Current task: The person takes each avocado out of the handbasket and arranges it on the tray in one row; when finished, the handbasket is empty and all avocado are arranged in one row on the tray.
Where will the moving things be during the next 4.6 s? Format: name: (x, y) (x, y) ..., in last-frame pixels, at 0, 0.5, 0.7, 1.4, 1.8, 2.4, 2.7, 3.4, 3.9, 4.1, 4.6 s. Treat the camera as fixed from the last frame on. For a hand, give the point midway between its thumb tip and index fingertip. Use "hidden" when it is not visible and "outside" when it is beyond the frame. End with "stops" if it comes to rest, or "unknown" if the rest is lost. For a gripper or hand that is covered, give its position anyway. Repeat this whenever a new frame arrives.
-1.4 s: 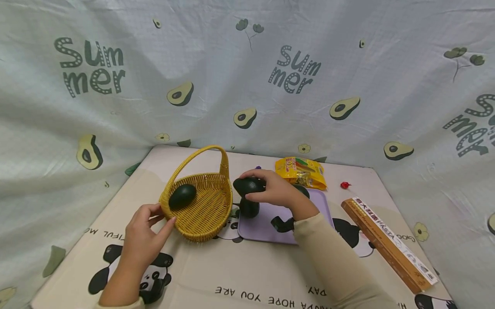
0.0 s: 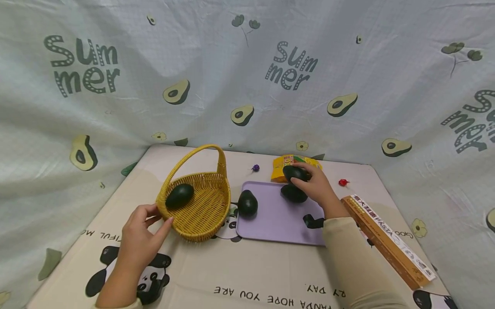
dark green avocado: (296, 173) (305, 175) (307, 176) (291, 191) (285, 193) (286, 203) (286, 206) stops
dark green avocado: (293, 193) (293, 193) (293, 193) (273, 201) (268, 201) stops
right hand: (288, 171) (299, 171) (302, 172) (286, 188) (280, 191) (280, 199) (281, 202) (283, 201) (286, 191) (285, 187) (273, 182)

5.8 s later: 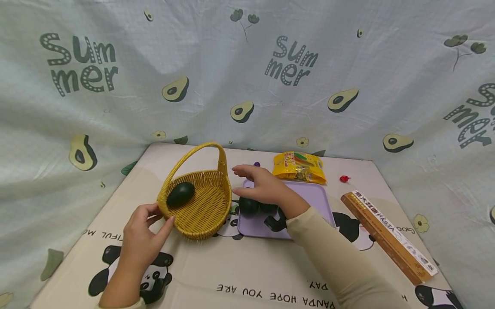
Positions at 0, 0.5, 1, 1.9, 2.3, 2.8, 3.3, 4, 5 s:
right hand: (230, 180) (217, 179) (205, 179) (184, 184) (183, 185) (179, 186) (179, 189) (175, 191) (181, 192)

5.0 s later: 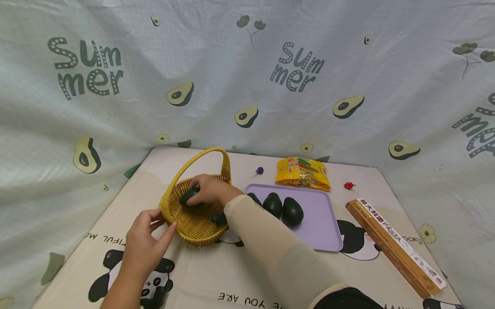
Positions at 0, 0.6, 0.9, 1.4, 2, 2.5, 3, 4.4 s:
dark green avocado: (191, 198) (206, 191) (213, 188) (234, 186) (260, 181) (286, 181) (302, 187) (315, 212)
right hand: (185, 197) (194, 192) (200, 187) (221, 189) (247, 183) (272, 182) (291, 184) (307, 205)

